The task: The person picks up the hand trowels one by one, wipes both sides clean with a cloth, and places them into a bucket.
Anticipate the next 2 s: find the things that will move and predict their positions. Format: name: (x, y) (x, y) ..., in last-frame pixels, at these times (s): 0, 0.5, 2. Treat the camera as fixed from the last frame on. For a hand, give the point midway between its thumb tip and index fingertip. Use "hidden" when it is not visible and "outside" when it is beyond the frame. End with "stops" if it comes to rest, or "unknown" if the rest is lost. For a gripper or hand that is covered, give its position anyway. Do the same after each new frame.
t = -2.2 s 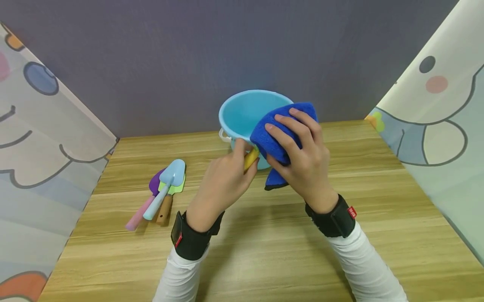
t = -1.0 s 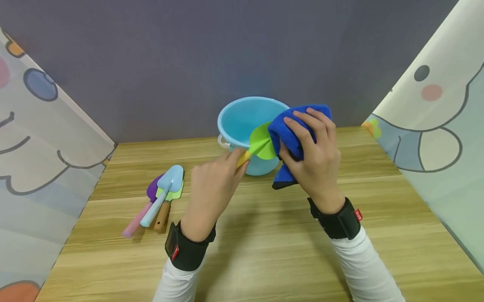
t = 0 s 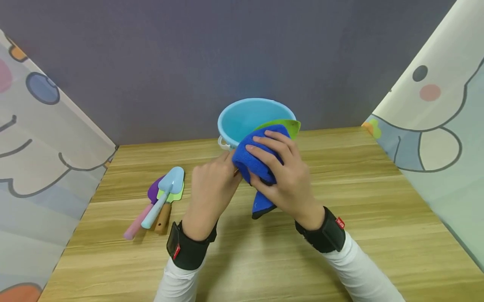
blue cleaning cloth: (259, 159) (266, 153) (315, 132)
left hand: (236, 169) (241, 165) (243, 162)
right hand: (249, 160) (254, 151) (313, 115)

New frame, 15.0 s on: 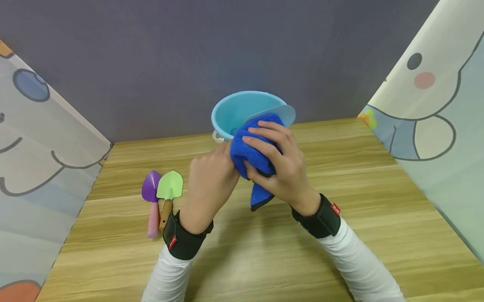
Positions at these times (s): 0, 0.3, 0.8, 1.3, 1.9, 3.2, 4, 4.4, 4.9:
blue cleaning cloth: (257, 151) (259, 150) (266, 141) (274, 135) (284, 130) (316, 119) (321, 119) (298, 129) (254, 154)
light blue trowel: (250, 131) (251, 131) (252, 141) (252, 141) (253, 138) (249, 135) (246, 132) (245, 132) (246, 125)
left hand: (235, 156) (233, 159) (237, 158) (245, 150) (244, 148) (236, 148) (233, 141) stops
right hand: (243, 151) (245, 148) (255, 139) (263, 132) (272, 124) (315, 102) (322, 103) (295, 120) (242, 156)

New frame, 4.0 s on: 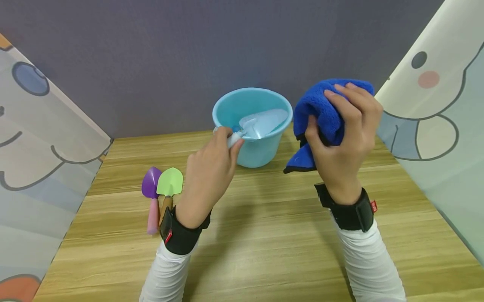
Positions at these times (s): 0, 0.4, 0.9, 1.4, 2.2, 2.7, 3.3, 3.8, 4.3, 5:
blue cleaning cloth: (324, 117) (301, 127) (256, 152) (258, 150) (268, 143) (273, 140) (281, 136) (287, 133) (293, 131) (305, 128)
light blue trowel: (247, 130) (246, 130) (248, 122) (254, 128) (255, 137) (256, 139) (258, 140) stops
left hand: (234, 138) (235, 139) (237, 138) (243, 144) (238, 149) (245, 145) (251, 144) stops
right hand: (326, 101) (297, 118) (244, 154) (245, 152) (258, 139) (266, 135) (276, 127) (283, 120) (294, 112) (310, 111)

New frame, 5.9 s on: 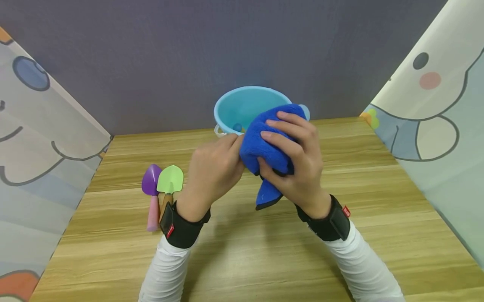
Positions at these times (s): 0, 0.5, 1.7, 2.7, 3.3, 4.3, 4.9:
blue cleaning cloth: (270, 146) (271, 143) (286, 136) (302, 130) (309, 127) (321, 122) (318, 122)
light blue trowel: (262, 136) (262, 137) (262, 140) (263, 141) (256, 138) (246, 123) (241, 127)
left hand: (241, 145) (242, 146) (253, 144) (250, 144) (243, 141) (231, 129) (229, 133)
right hand: (263, 145) (264, 139) (284, 127) (306, 114) (314, 106) (329, 100) (323, 102)

